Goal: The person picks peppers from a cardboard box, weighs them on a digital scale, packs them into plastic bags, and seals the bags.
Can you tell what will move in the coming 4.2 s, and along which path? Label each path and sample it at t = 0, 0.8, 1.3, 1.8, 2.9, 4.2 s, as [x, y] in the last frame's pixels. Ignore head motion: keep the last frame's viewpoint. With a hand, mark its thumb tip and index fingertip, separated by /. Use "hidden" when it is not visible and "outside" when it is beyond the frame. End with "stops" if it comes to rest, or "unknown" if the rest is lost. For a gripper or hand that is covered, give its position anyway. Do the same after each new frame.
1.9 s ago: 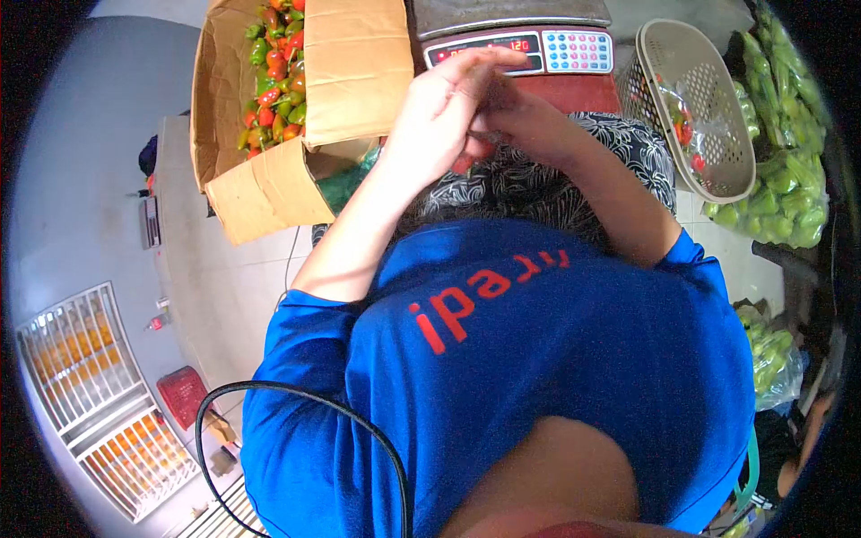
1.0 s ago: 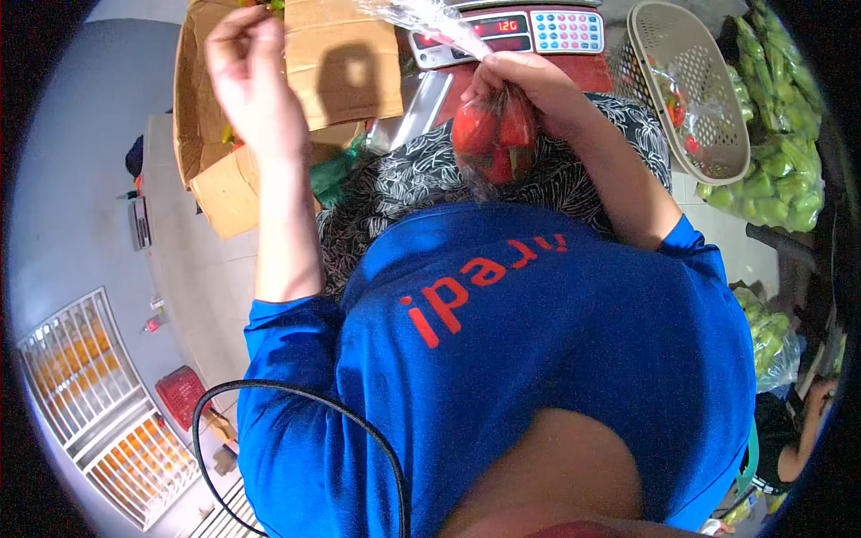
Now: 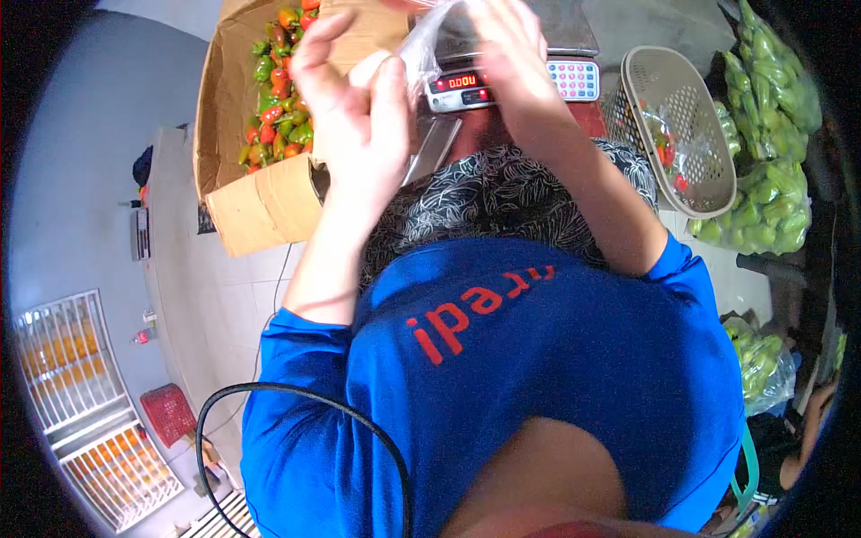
clear bag of red peppers: [428, 27] [445, 100] [464, 135] [478, 149] [464, 159] [479, 141]
left hand: [413, 65]/[360, 13] [400, 73]/[376, 48] [467, 95]/[451, 66] [485, 119]/[480, 107] [467, 126]/[467, 114] [483, 146]/[479, 123]
right hand: [473, 56]/outside [540, 66]/[443, 78] [472, 160]/[470, 128] [484, 166]/[486, 130] [482, 154]/[470, 135] [487, 134]/[489, 130]

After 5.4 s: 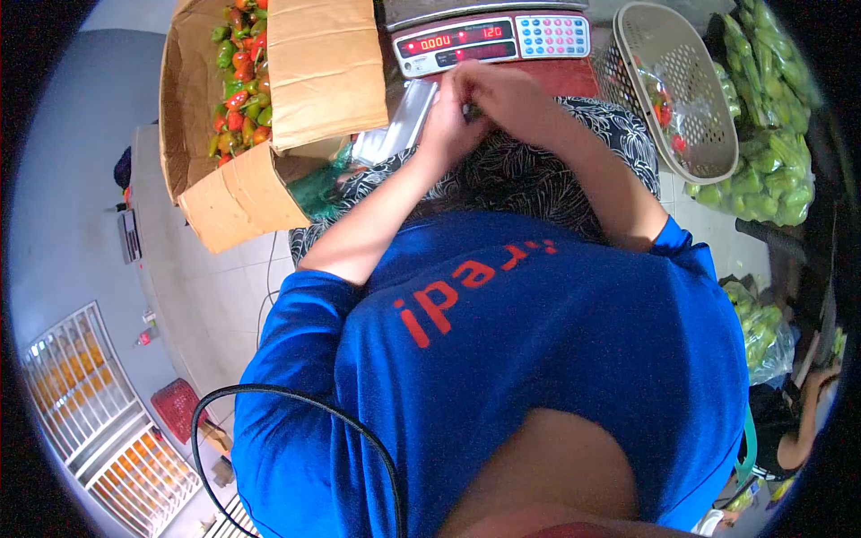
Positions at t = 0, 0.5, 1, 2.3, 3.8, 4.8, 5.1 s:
clear bag of red peppers: [471, 112] [476, 107] [480, 102] [467, 153] [452, 180] [699, 121] [673, 127]
left hand: [500, 110]/[480, 69] [480, 101]/[480, 76] [463, 96]/[469, 74] [309, 50]/[393, 49] [335, 61]/[393, 52] [391, 160]/[389, 153] [392, 139]/[381, 127]
right hand: [470, 88]/[467, 85] [452, 117]/[448, 110] [444, 135]/[449, 134] [444, 140]/[450, 128] [447, 160]/[436, 161] [712, 91]/[705, 88] [699, 86]/[706, 92]

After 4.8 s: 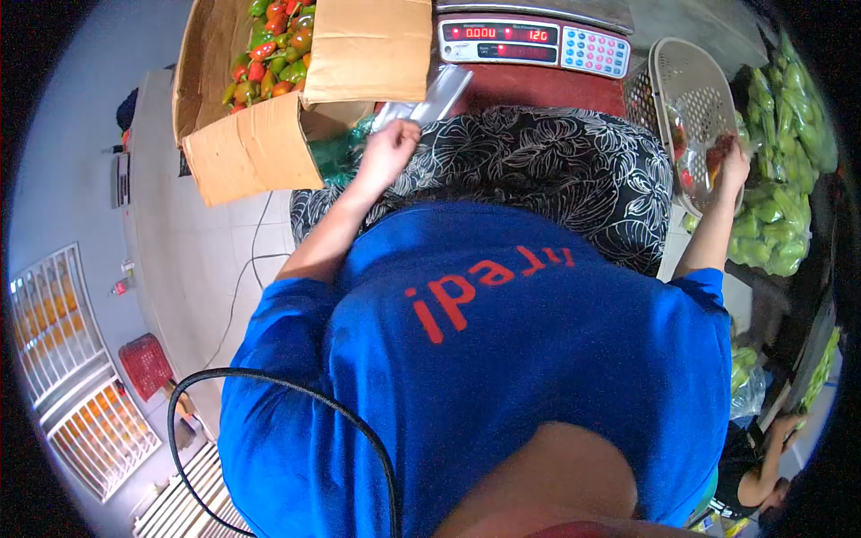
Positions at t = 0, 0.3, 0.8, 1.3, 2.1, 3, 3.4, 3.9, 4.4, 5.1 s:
clear bag of red peppers: [713, 161] [689, 162] hidden hidden hidden hidden hidden hidden hidden hidden
empty clear plastic bag: hidden hidden [442, 95] [442, 94] [488, 133] [502, 118] [476, 142] [482, 132] [480, 128] [484, 113]
left hand: [416, 138]/[415, 131] [417, 118]/[408, 104] [415, 121]/[410, 110] [440, 123]/[435, 118] [519, 188]/[525, 177] [514, 128]/[509, 80] [455, 57]/[456, 25] [397, 53]/[400, 36] [408, 77]/[397, 33] [409, 77]/[395, 33]
right hand: [732, 136]/[725, 132] [722, 130]/[726, 136] [483, 165]/[472, 148] [489, 167]/[483, 152] [514, 109]/[511, 126] [529, 104]/[511, 84] [511, 125]/[511, 128] [529, 102]/[533, 117] [528, 103]/[533, 115] [533, 91]/[532, 97]

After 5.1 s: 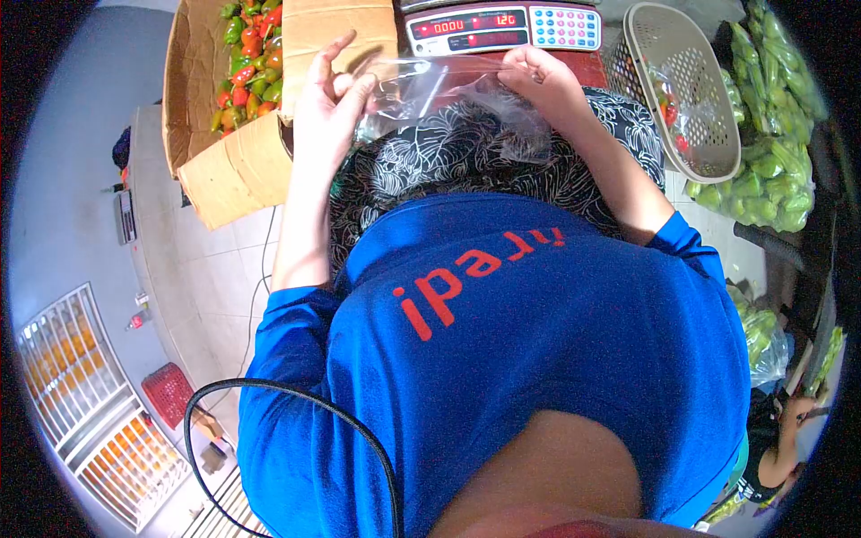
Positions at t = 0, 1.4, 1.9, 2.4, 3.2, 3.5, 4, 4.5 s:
empty clear plastic bag: [455, 102] [439, 95] [437, 99] [481, 86] [467, 92] [464, 83] [487, 111] [471, 105]
left hand: [372, 79]/[354, 39] [350, 77]/[330, 41] [403, 83]/[373, 38] [482, 123]/[474, 74] [443, 109]/[445, 104] [453, 101]/[453, 96] [454, 113]/[474, 90] [431, 96]/[440, 74]
right hand: [500, 73]/[501, 79] [517, 61]/[512, 72] [495, 83]/[497, 66] [479, 109]/[476, 109] [501, 78]/[481, 81] [487, 103]/[481, 97] [499, 97]/[503, 98] [494, 102]/[487, 94]

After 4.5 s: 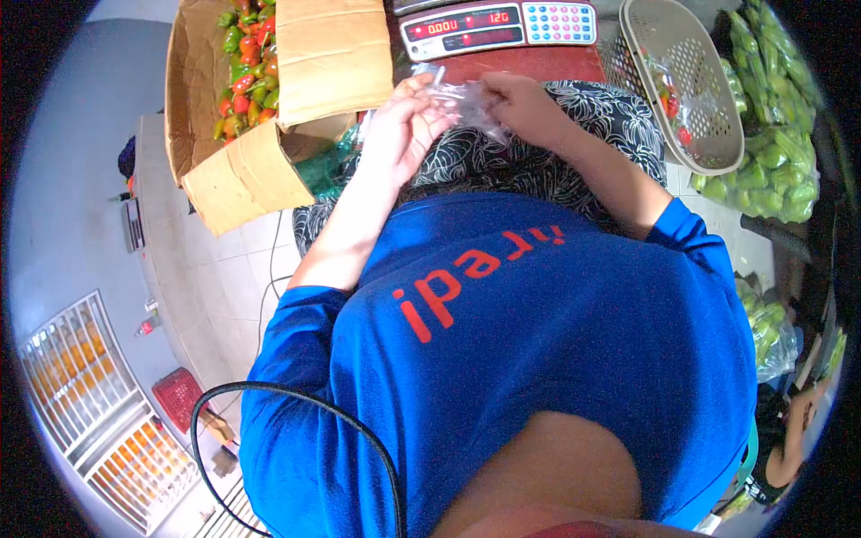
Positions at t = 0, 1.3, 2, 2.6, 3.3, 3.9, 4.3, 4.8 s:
empty clear plastic bag: [465, 105] [452, 98] [468, 99] [473, 99] [456, 111] [440, 102] [447, 119] [445, 121]
left hand: [424, 98]/[433, 75] [441, 99]/[440, 87] [461, 116]/[450, 94] [424, 112]/[452, 79] [426, 153]/[430, 101] [213, 84]/[216, 89] [237, 70]/[230, 74] [243, 73]/[227, 75]
right hand: [488, 101]/[482, 93] [479, 88]/[460, 92] [490, 73]/[472, 79] [513, 59]/[512, 55] [511, 94]/[480, 76] [467, 88]/[456, 84] [461, 101]/[457, 105] [456, 101]/[455, 107]

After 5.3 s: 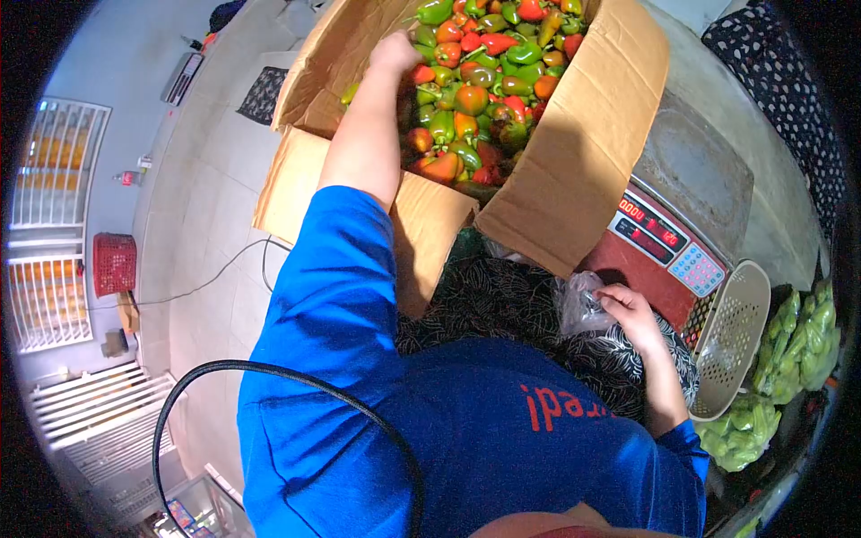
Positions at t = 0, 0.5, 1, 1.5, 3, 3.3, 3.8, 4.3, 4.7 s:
empty clear plastic bag: [583, 304] [578, 309] [575, 311] [576, 311] [576, 305] [573, 309] [565, 315] [670, 385] hidden
long green pepper: hidden [421, 6] [422, 31] hidden hidden [446, 13] [712, 142] [655, 283] [639, 310]
curved green pepper: hidden hidden hidden hidden [437, 4] outside [717, 241] [678, 297] [658, 320]
left hand: [425, 58]/[408, 40] outside [429, 4]/[412, 7] [451, 23]/[435, 10] [466, 22]/[442, 22] outside [753, 148]/[737, 150] [680, 304]/[682, 287] [662, 319]/[658, 308]
right hand: [604, 302]/[597, 298] [600, 306]/[595, 300] [597, 308]/[593, 304] [598, 304]/[592, 300] [596, 301]/[592, 298] [597, 307]/[594, 301] [593, 318]/[587, 310] [692, 375]/[686, 361] [665, 351]/[667, 345]

